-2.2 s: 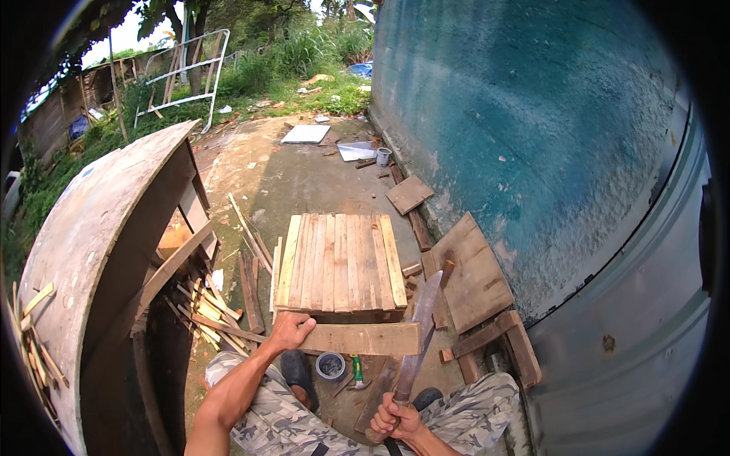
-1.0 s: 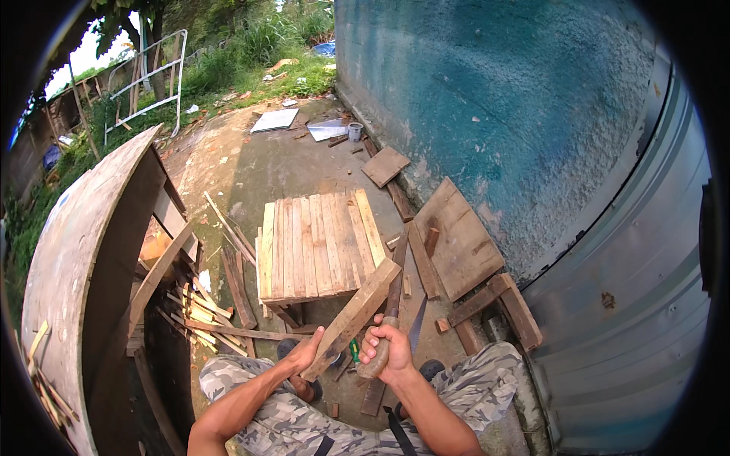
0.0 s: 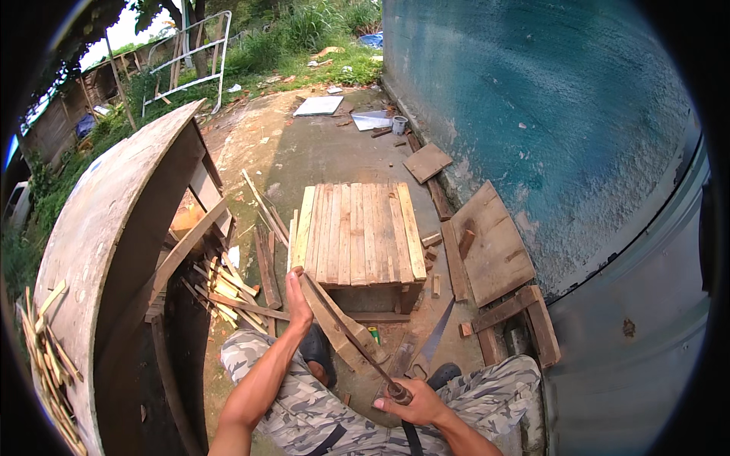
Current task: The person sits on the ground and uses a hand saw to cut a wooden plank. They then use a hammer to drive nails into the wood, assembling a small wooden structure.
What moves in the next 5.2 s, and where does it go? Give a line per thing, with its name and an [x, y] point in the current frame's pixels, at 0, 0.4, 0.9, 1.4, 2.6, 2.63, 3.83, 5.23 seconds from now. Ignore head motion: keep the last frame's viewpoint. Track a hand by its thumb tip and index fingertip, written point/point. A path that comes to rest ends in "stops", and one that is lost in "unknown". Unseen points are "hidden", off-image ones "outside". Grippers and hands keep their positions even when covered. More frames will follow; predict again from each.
short wooden plank: [336, 323] [326, 328] [336, 322] [338, 315] [302, 293] [301, 293] [398, 361] [386, 326]
machete with wooden handle: [356, 342] [343, 396] [344, 383] [354, 350] [433, 287] [432, 287] [473, 279] [493, 295]
left hand: [293, 273]/[308, 274] [307, 255]/[330, 268] [336, 272]/[345, 280] [324, 258]/[332, 266] [248, 249]/[260, 255] [246, 250]/[259, 256] [393, 368]/[408, 334] [396, 337]/[386, 307]
right hand: [377, 403]/[389, 400] [379, 402]/[382, 393] [371, 408]/[377, 399] [378, 393]/[382, 385] [387, 329]/[400, 330] [387, 329]/[400, 330] [422, 361]/[442, 342] [430, 305]/[445, 308]

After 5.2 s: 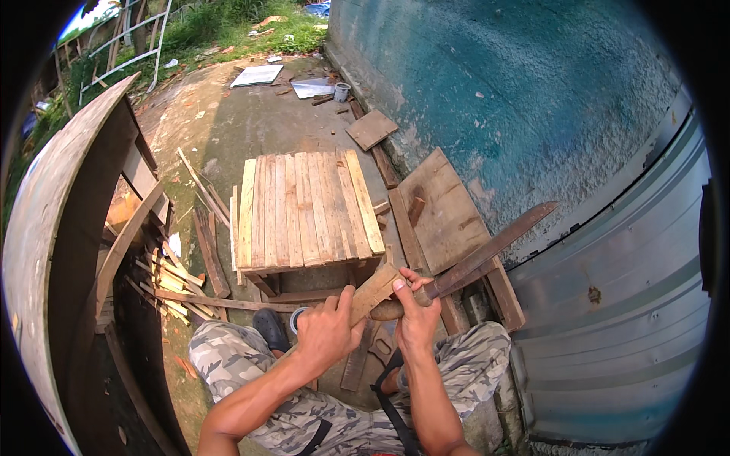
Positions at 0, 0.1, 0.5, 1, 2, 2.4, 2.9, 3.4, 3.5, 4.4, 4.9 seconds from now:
short wooden plank: [351, 310] [353, 311] [352, 317] [353, 312] [360, 320] [343, 307] [321, 202] [339, 219] [341, 225] [350, 219] [350, 223]
machete with wooden handle: [465, 269] [462, 264] [465, 265] [460, 252] [461, 250] [466, 261] [422, 269] [403, 213] [382, 211] [394, 198] [395, 202]
left hand: [363, 320]/[348, 289] [367, 322]/[353, 288] [371, 317]/[352, 287] [366, 307]/[353, 300] [364, 316]/[350, 310] [323, 297]/[339, 294] [283, 188]/[316, 176] [304, 201]/[339, 201] [313, 203]/[350, 209] [328, 197]/[353, 211] [323, 206]/[346, 219]
right hand: [398, 283]/[414, 285] [400, 280]/[416, 282] [401, 287]/[419, 286] [398, 279]/[413, 283] [397, 287]/[409, 290] [416, 294]/[420, 297] [400, 307]/[404, 316] [377, 292]/[382, 303] [365, 285]/[371, 297] [366, 261]/[371, 276] [366, 266]/[373, 283]

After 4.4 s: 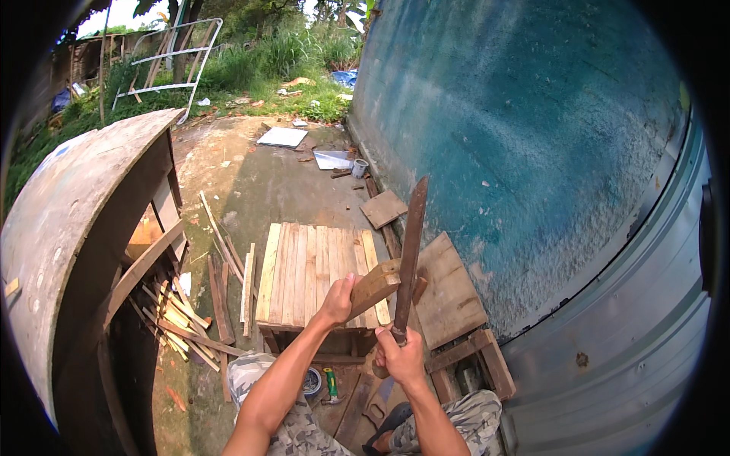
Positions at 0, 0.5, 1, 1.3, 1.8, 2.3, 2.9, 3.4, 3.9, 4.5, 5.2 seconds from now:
short wooden plank: [365, 293] [363, 296] [354, 288] [364, 284] [355, 284] [354, 282] [362, 281] [330, 270] [341, 296] [362, 307] [342, 276]
machete with wooden handle: [406, 279] [408, 283] [389, 283] [406, 281] [388, 284] [387, 287] [433, 253] [450, 271] [441, 280] [457, 273] [410, 318]
small wood chip: hidden hidden hidden hidden hidden hidden [399, 280] [395, 297] hidden hidden hidden
left hand: [349, 272]/[367, 287] [342, 279]/[359, 293] [335, 269]/[354, 284] [332, 267]/[355, 281] [332, 267]/[349, 282] [330, 264]/[350, 279] [332, 277]/[338, 278] [325, 279]/[311, 298] [320, 295]/[319, 314] [349, 316]/[337, 319] [334, 299]/[322, 299]
right hand: [378, 330]/[381, 342] [378, 334]/[383, 348] [371, 334]/[375, 346] [382, 341]/[383, 354] [366, 337]/[371, 347] [363, 341]/[368, 351] [387, 284]/[408, 274] [402, 297]/[409, 294] [397, 310]/[405, 309] [412, 282]/[425, 284] [394, 354]/[386, 352]

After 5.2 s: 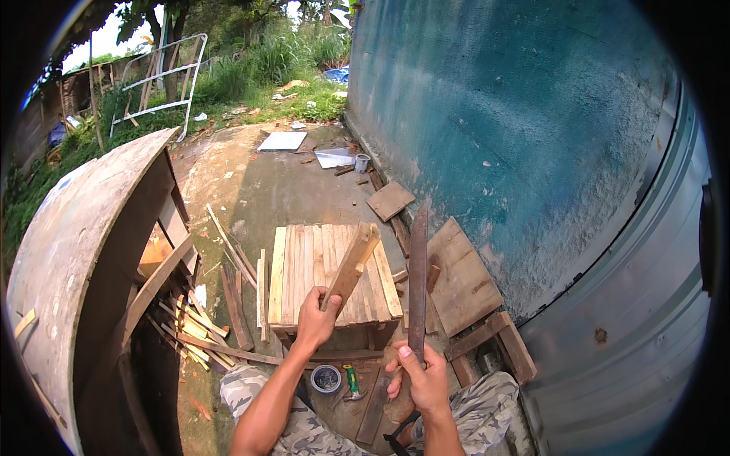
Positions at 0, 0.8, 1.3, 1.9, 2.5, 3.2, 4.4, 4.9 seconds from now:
short wooden plank: [348, 271] [326, 269] [326, 270] [328, 304] [358, 304] [338, 321] [351, 288] [357, 280]
machete with wooden handle: [416, 308] [362, 319] [359, 324] [360, 362] [388, 363] [389, 384] [402, 350] [417, 329]
left hand: [341, 295]/[330, 296] [335, 295]/[318, 273] [332, 300]/[314, 274] [304, 274]/[329, 294] [333, 279]/[345, 293] [306, 277]/[315, 279] [332, 296]/[324, 287] [345, 307]/[332, 288]
right hand: [402, 346]/[396, 344] [361, 379]/[363, 374] [362, 377]/[371, 380] [352, 417]/[370, 424] [370, 420]/[378, 417] [394, 419]/[397, 407] [385, 401]/[396, 405] [414, 346]/[408, 354]

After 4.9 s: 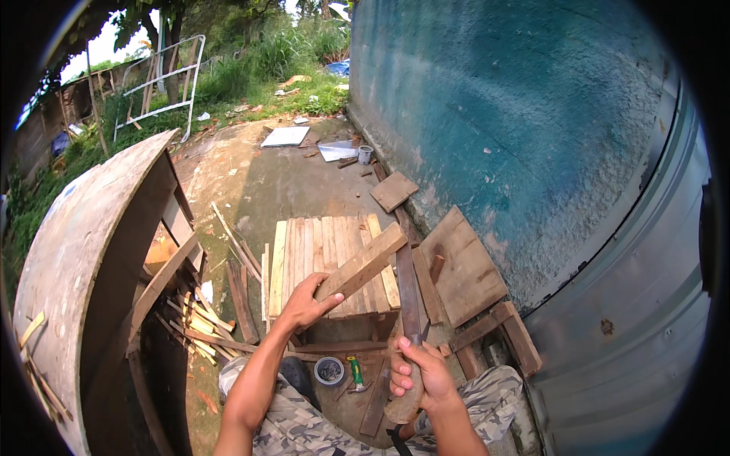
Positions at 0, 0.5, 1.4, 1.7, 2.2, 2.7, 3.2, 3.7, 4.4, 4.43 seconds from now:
short wooden plank: [355, 271] [359, 286] [349, 269] [309, 267] [331, 284] [334, 294] [327, 300] [326, 293] [328, 300] [327, 301]
machete with wooden handle: [409, 319] [381, 326] [410, 324] [459, 317] [407, 319] [413, 311] [397, 320] [382, 328] [390, 342] [390, 340]
left hand: [342, 298]/[330, 279] [349, 310]/[349, 292] [332, 295]/[323, 268] [296, 271]/[307, 280] [317, 306]/[334, 296] [319, 318]/[334, 306] [327, 306]/[323, 300] [339, 302]/[324, 281] [346, 307]/[334, 287] [346, 307]/[334, 287]
right hand: [406, 337]/[401, 345] [350, 363]/[343, 356] [412, 351]/[389, 349] [454, 380]/[438, 362] [426, 370]/[434, 357] [436, 358]/[441, 349] [401, 353]/[410, 362] [384, 359]/[386, 365] [390, 358]/[398, 374] [388, 360]/[396, 375]

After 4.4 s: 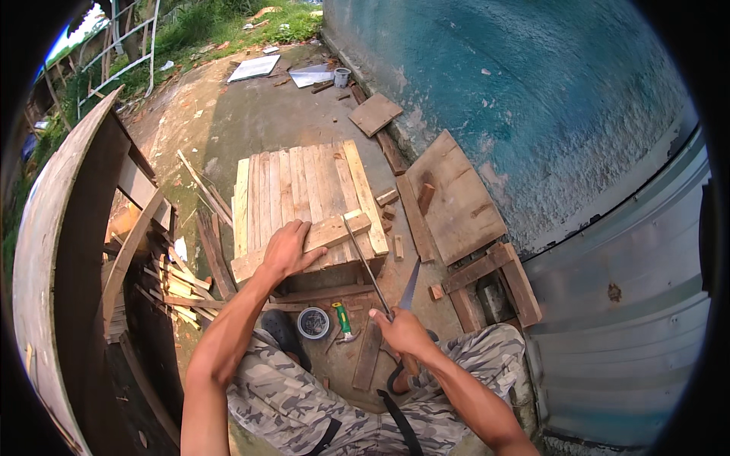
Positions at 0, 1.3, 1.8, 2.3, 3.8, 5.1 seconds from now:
short wooden plank: [301, 245] [366, 288] [381, 317] [379, 319] [381, 308] [380, 309]
machete with wooden handle: [376, 288] [441, 315] [423, 302] [403, 310] stops
left hand: [323, 250]/[308, 226] [374, 293]/[348, 274] [381, 330]/[368, 314] [376, 332]/[368, 316] [378, 321]/[371, 306] [354, 327]/[347, 323]
right hand: [375, 313]/[386, 329] [426, 328]/[426, 335] [409, 341]/[409, 346] [391, 338]/[394, 346] [389, 332]/[391, 339] [387, 329]/[390, 335]

